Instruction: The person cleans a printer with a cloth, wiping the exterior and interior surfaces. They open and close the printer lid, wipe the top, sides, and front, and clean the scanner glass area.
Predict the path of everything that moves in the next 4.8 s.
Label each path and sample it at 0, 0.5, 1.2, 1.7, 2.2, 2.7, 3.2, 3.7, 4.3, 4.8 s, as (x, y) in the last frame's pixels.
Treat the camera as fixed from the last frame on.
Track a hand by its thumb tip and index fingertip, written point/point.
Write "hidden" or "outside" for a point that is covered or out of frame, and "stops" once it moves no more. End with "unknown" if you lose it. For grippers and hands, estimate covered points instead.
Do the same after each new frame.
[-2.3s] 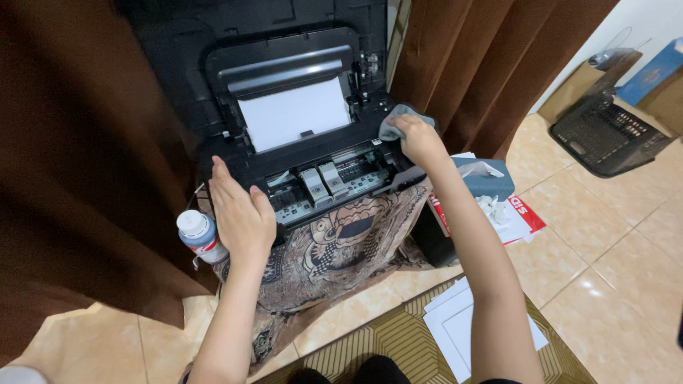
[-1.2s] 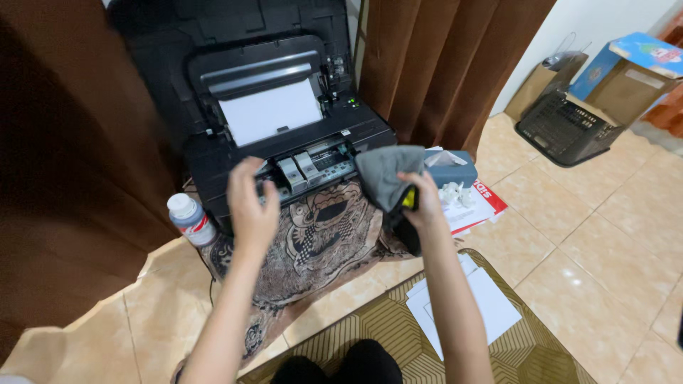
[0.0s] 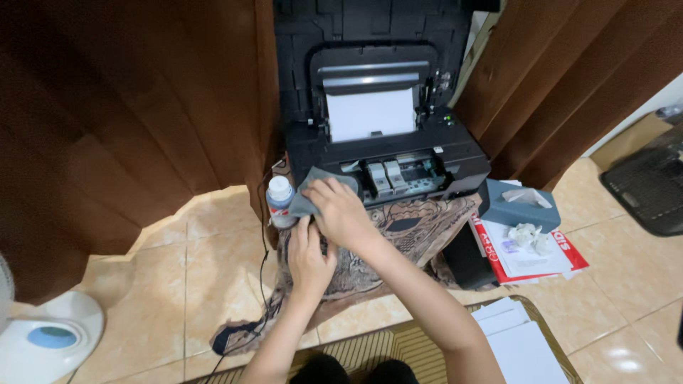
gray cleaning cloth: (318, 192) (338, 192) (339, 175) (324, 183) (325, 185) (368, 207) (312, 86) (310, 85) (313, 89) (318, 84)
left hand: (332, 237)/(317, 219) (326, 231)/(320, 223) (323, 228)/(315, 206) (320, 224)/(315, 210) (320, 226)/(318, 212) (344, 221)/(335, 199) (308, 97)/(292, 95) (297, 108)/(312, 87) (302, 97)/(312, 86) (314, 99)/(316, 80)
right hand: (317, 211)/(307, 193) (337, 212)/(324, 192) (352, 189)/(340, 173) (332, 185)/(322, 178) (334, 189)/(324, 182) (383, 200)/(377, 187) (440, 160)/(443, 150) (467, 158)/(471, 148) stops

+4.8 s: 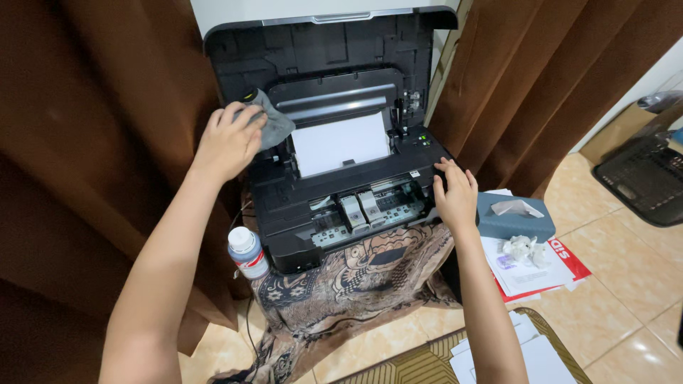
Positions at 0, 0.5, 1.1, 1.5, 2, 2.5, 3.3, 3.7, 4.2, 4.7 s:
gray cleaning cloth: (266, 121) (269, 123) (268, 122) (255, 131) (201, 137) (245, 125) (250, 129) (253, 143) (263, 146) (266, 144)
left hand: (263, 136)/(263, 117) (263, 127)/(262, 117) (266, 125)/(265, 117) (251, 133)/(248, 117) (199, 155)/(189, 136) (247, 136)/(243, 120) (245, 130)/(245, 121) (253, 153)/(251, 139) (259, 153)/(255, 142) (264, 153)/(266, 137)

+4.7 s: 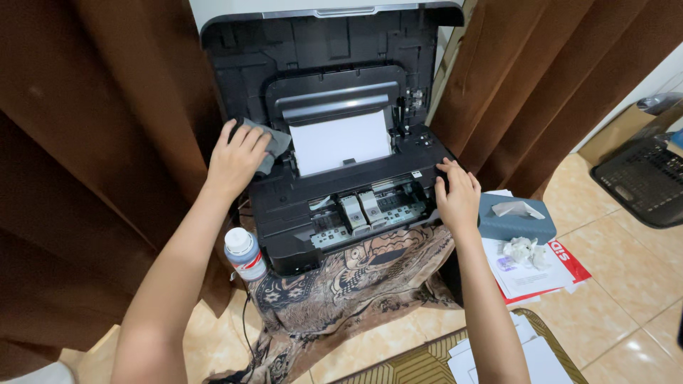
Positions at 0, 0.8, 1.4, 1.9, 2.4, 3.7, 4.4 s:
gray cleaning cloth: (266, 144) (270, 147) (270, 149) (248, 129) (335, 231) (284, 156) (287, 164)
left hand: (264, 153)/(266, 137) (271, 152)/(269, 134) (272, 157)/(268, 140) (245, 124)/(233, 115) (315, 228)/(316, 199) (311, 261)/(285, 229) (311, 262)/(283, 230)
right hand: (439, 179)/(441, 169) (440, 179)/(441, 169) (438, 178)/(440, 168) (445, 180)/(447, 169) (367, 227)/(341, 204) (292, 157)/(286, 155) (289, 171)/(280, 167)

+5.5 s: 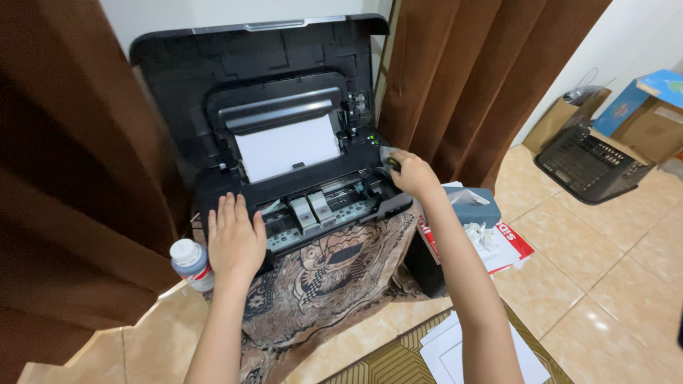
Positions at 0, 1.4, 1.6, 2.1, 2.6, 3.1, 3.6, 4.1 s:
gray cleaning cloth: (392, 161) (381, 157) (370, 143) (371, 132) (377, 130) (377, 127) (371, 131) (367, 132)
right hand: (392, 169)/(392, 153) (376, 171)/(368, 151) (366, 155)/(361, 137) (373, 141)/(367, 129) (378, 140)/(372, 124) (378, 136)/(375, 124) (374, 141)/(369, 128) (373, 142)/(365, 131)

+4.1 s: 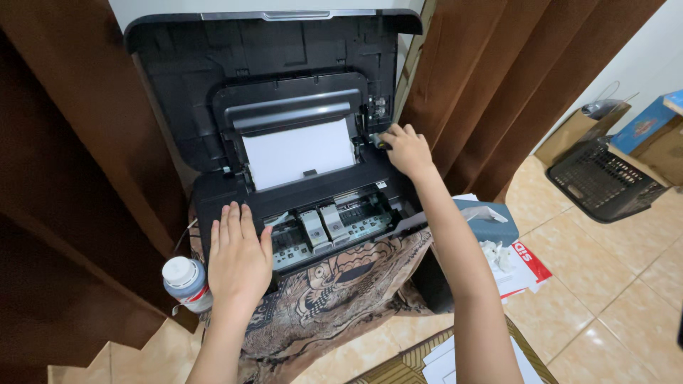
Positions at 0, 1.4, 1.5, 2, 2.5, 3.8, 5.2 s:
gray cleaning cloth: (383, 140) (426, 196) (423, 203) (429, 193) (412, 214) (402, 245) (413, 250)
right hand: (389, 152)/(381, 138) (433, 219)/(421, 197) (421, 220)/(408, 201) (436, 209)/(428, 193) (413, 251)/(388, 226) (393, 272)/(399, 235) (398, 278)/(432, 247)

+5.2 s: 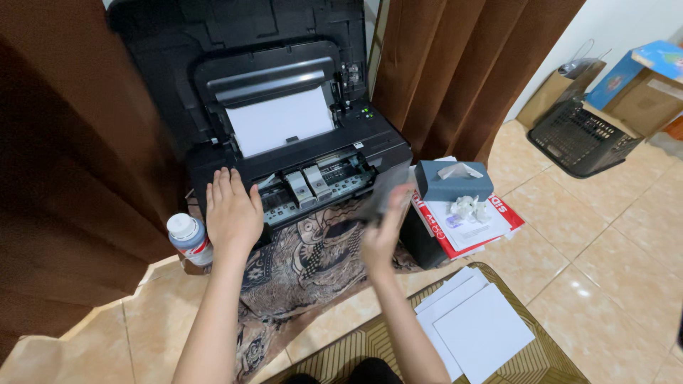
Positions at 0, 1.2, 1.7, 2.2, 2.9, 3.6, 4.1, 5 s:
gray cleaning cloth: (386, 192) (302, 153) (349, 149) (339, 61) (258, 99) (253, 103) (339, 87) (322, 54)
right hand: (376, 219)/(402, 186) (288, 172)/(268, 163) (337, 169)/(316, 152) (338, 89)/(325, 53) (268, 125)/(236, 98) (255, 128)/(233, 110) (334, 106)/(319, 92) (317, 73)/(303, 45)

